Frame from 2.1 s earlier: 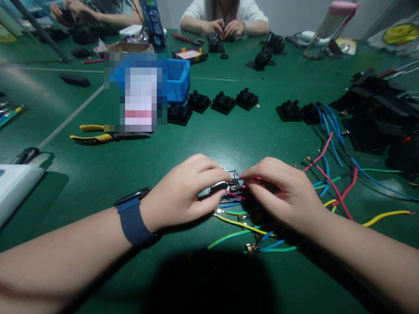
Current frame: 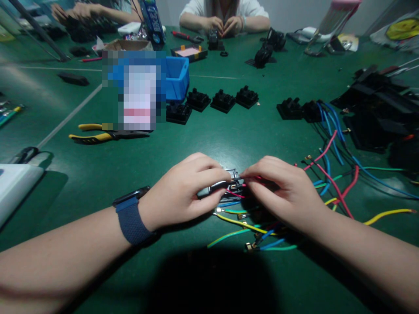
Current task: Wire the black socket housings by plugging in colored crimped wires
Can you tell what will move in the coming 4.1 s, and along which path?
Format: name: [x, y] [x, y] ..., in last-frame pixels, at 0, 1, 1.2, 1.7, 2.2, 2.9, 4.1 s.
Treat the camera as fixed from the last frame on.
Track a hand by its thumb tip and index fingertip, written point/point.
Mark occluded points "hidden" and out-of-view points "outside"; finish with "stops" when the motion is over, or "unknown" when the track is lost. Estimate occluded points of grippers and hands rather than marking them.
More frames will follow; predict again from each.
left hand: [223, 191]/[234, 183] [223, 190]/[233, 182] [222, 191]/[233, 182] [222, 191]/[233, 182] [224, 191]/[233, 183] [224, 191]/[233, 182] [226, 194]/[231, 172]
right hand: [251, 180]/[243, 186] [251, 181]/[242, 186] [250, 180]/[242, 186] [251, 181]/[241, 186] [250, 180]/[241, 185] [250, 181]/[242, 186] [239, 191]/[237, 185]

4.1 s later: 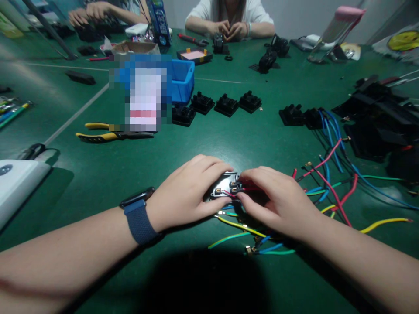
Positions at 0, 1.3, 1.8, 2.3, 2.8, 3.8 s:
red crimped wire: [238, 194] [236, 202] [249, 198] stops
right hand: [241, 195]/[239, 189] [244, 198]/[254, 213] [244, 202]/[254, 211] [242, 199]/[253, 209] [243, 200]/[243, 206] [241, 202]/[243, 205]

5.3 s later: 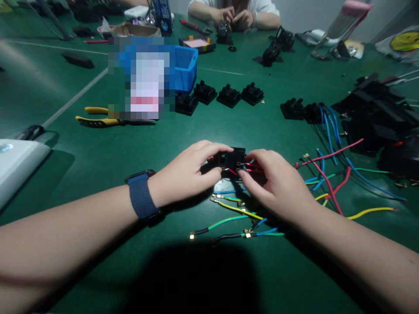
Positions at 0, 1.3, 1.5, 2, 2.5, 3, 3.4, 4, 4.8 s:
black socket housing: [230, 162] [227, 162] [227, 163] [228, 161] [229, 160] [231, 160] [231, 160] [230, 162] [228, 171]
red crimped wire: [252, 170] [263, 166] stops
blue crimped wire: [229, 193] [222, 193] [222, 193] [226, 190] [231, 173] [237, 166] [244, 156] stops
left hand: [220, 169]/[234, 153] [211, 163]/[227, 151] [209, 163]/[227, 152] [211, 163]/[227, 151] [224, 159]/[227, 149] [223, 169]/[225, 173] [222, 160]/[221, 160] [226, 167]/[225, 154] [221, 175]/[224, 163]
right hand: [242, 173]/[244, 168] [236, 204]/[228, 201] [237, 198]/[229, 198] [239, 191]/[236, 193] [247, 186]/[235, 180] [252, 177]/[240, 165] [257, 168]/[250, 164] [256, 165]/[250, 162] [255, 163]/[253, 166]

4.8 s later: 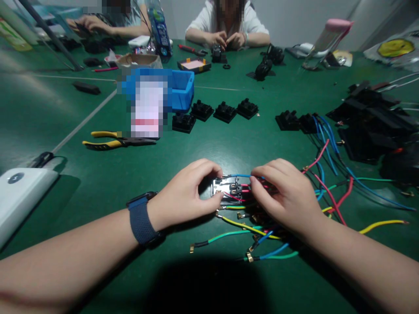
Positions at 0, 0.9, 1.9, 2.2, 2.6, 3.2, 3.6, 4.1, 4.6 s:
black socket housing: [226, 189] [228, 191] [227, 192] [227, 192] [228, 192] [231, 195] stops
blue crimped wire: [240, 175] [239, 178] [233, 179] [233, 179] [233, 179] [236, 186] stops
left hand: [220, 193]/[222, 181] [221, 180]/[223, 181] [221, 180]/[221, 181] [219, 180]/[221, 180] [219, 181]/[221, 181] [223, 189]/[225, 186] stops
right hand: [252, 180]/[251, 183] [249, 182]/[246, 186] [247, 194]/[235, 187] [247, 194]/[235, 187] [247, 194]/[234, 188] [247, 190]/[240, 189] stops

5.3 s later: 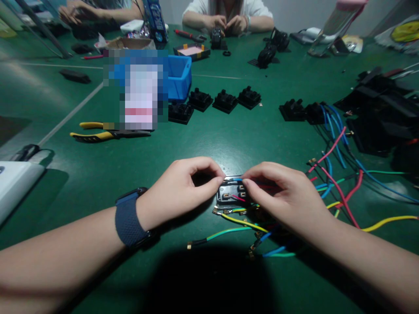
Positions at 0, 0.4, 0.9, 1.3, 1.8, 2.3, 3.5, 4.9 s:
left hand: [225, 180]/[226, 182] [225, 181]/[227, 183] [226, 180]/[227, 182] [227, 182]/[227, 182] [225, 181]/[225, 181] [220, 188]/[225, 184] [214, 194]/[220, 192] [211, 188]/[221, 184]
right hand: [248, 183]/[242, 187] [247, 183]/[241, 186] [248, 182]/[241, 187] [248, 183]/[242, 187] [247, 184]/[241, 182] [244, 194]/[237, 188] [244, 194]/[233, 187] [250, 192]/[231, 182]

